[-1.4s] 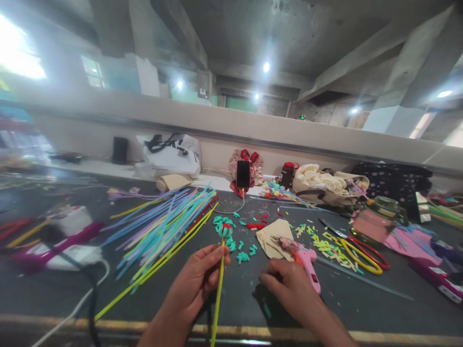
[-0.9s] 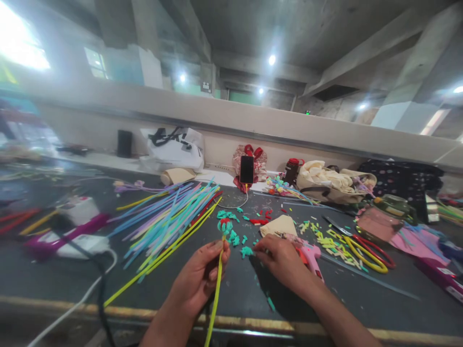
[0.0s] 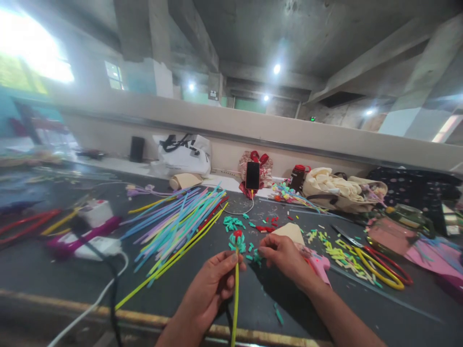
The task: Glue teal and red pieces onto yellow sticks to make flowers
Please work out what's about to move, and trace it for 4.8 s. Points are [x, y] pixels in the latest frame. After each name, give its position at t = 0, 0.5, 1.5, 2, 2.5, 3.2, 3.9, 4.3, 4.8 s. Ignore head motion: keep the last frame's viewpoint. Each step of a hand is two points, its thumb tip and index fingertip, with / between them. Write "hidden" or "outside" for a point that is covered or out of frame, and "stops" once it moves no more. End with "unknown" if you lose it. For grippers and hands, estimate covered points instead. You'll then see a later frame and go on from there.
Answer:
yellow stick with teal and red flower head: [237, 281] [250, 275] [249, 281] [248, 277] [249, 278] [278, 272] [279, 265] [290, 272] [289, 271]
pink hot glue gun: [318, 263] [318, 263] [318, 263] [318, 263] [317, 264] [323, 263] [334, 262] [342, 262] [332, 267]
left hand: [239, 257]/[241, 263] [250, 250]/[250, 255] [255, 254]/[251, 269] [252, 249]/[251, 264] [254, 248]/[251, 263] [281, 232]/[285, 238] [282, 230]/[283, 238] [276, 231]/[276, 238] [280, 232]/[279, 241]
right hand: [260, 250]/[261, 253] [256, 253]/[257, 257] [257, 252]/[259, 262] [258, 243]/[257, 255] [323, 274]/[329, 288] [328, 272]/[333, 286] unknown

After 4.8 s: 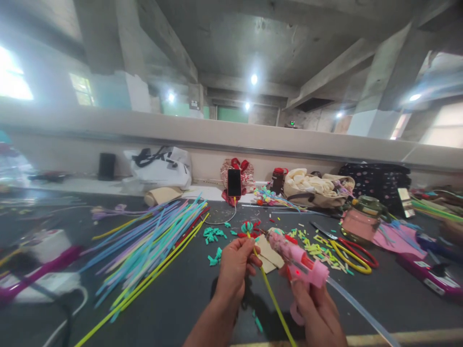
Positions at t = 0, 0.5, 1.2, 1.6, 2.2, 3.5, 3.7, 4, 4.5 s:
yellow stick with teal and red flower head: [265, 277] [264, 275] [264, 276] [264, 275] [263, 275] [259, 271] [247, 275] [248, 293] [255, 300]
pink hot glue gun: [302, 265] [289, 260] [286, 256] [285, 256] [286, 258] [298, 253] [293, 256] [284, 257] [284, 257]
small teal petal piece: hidden hidden hidden hidden hidden hidden [249, 247] [258, 271] [265, 279]
left hand: [254, 238]/[255, 248] [255, 240]/[255, 248] [257, 239]/[255, 247] [258, 239]/[256, 247] [258, 239]/[255, 247] [253, 238]/[256, 253] [246, 247]/[248, 264] [252, 265]/[253, 288] [260, 274]/[259, 299]
right hand: [294, 281]/[290, 269] [280, 276]/[279, 263] [278, 274]/[275, 261] [276, 279]/[272, 273] [279, 279]/[275, 261] [294, 257]/[293, 274] [292, 260]/[298, 280] [282, 272]/[278, 274] [271, 287]/[265, 283]

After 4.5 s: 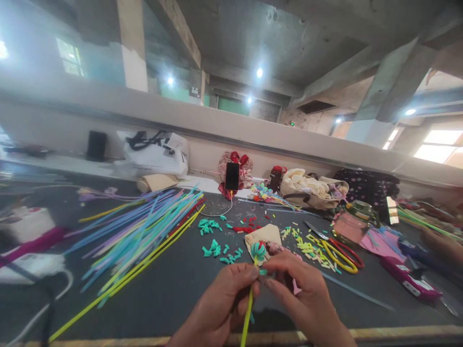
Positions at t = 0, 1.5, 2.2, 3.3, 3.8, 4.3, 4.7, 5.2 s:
yellow stick with teal and red flower head: [251, 292] [244, 299] [241, 301] [239, 277] [225, 270] [223, 276] [221, 281] [227, 289]
left hand: [258, 268]/[256, 291] [257, 274]/[257, 284] [255, 273]/[255, 285] [243, 261]/[243, 268] [227, 253]/[228, 262] [229, 255]/[226, 260] [230, 259]/[224, 265] [232, 260]/[225, 270]
right hand: [268, 281]/[262, 276] [263, 260]/[264, 266] [262, 258]/[262, 266] [272, 280]/[268, 284] [269, 292]/[257, 288] [260, 285]/[260, 302] [272, 285]/[275, 310] [304, 288]/[298, 282]

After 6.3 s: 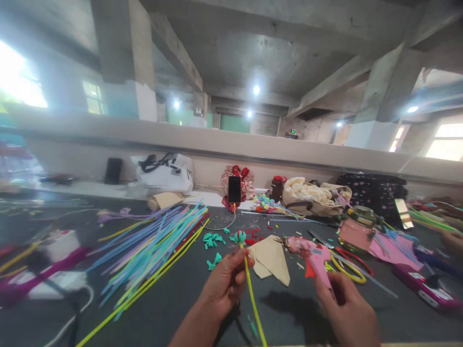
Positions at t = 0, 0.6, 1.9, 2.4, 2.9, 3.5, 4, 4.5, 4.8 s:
yellow stick with teal and red flower head: [249, 282] [235, 291] [237, 297] [236, 297] [219, 294] [197, 301] [204, 308] [183, 314] [186, 323]
pink hot glue gun: [314, 256] [285, 268] hidden hidden hidden [293, 266] stops
left hand: [245, 250]/[245, 255] [234, 264]/[232, 267] [236, 270]/[233, 276] [236, 269]/[234, 276] [217, 265]/[218, 267] [201, 267]/[203, 268] [209, 283]/[210, 287] [189, 272]/[191, 271] [193, 281]/[195, 282]
right hand: [317, 281]/[321, 280] [279, 289]/[280, 276] unknown

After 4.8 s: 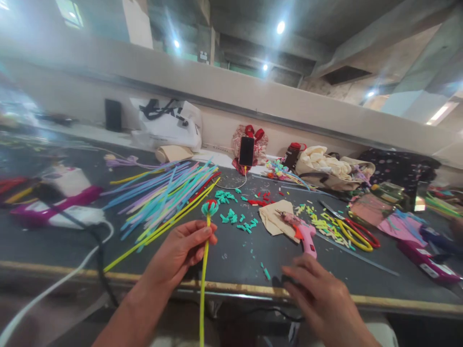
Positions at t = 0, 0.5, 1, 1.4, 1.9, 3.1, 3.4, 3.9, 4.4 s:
yellow stick with teal and red flower head: [205, 264] [242, 264] [257, 257] [255, 258] [253, 258] [253, 265] stops
small teal petal piece: [267, 275] [268, 250] [265, 239] [266, 243] [263, 239] [272, 235] stops
left hand: [210, 231]/[211, 231] [248, 239]/[249, 244] [263, 237]/[261, 249] [264, 237]/[260, 255] [259, 236]/[256, 253] [269, 249]/[269, 259] stops
right hand: [288, 284]/[280, 275] [273, 256]/[271, 262] [268, 244]/[266, 245] [267, 238]/[268, 253] [272, 243]/[269, 240] [278, 235]/[277, 240] [277, 236]/[277, 240] stops

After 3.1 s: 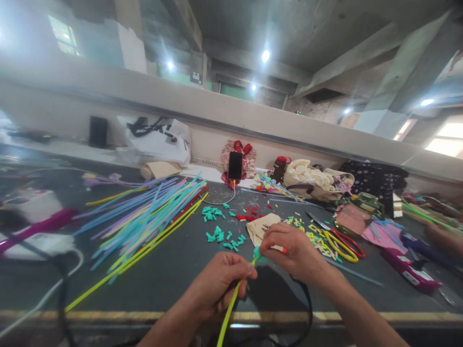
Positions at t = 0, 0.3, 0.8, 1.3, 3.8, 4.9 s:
yellow stick with teal and red flower head: [237, 288] [237, 288] [237, 289] [237, 288] [227, 259] [226, 272]
left hand: [255, 268]/[254, 280] [256, 268]/[254, 279] [255, 268]/[253, 280] [256, 268]/[254, 281] [226, 247]/[224, 250] [225, 252]/[225, 255]

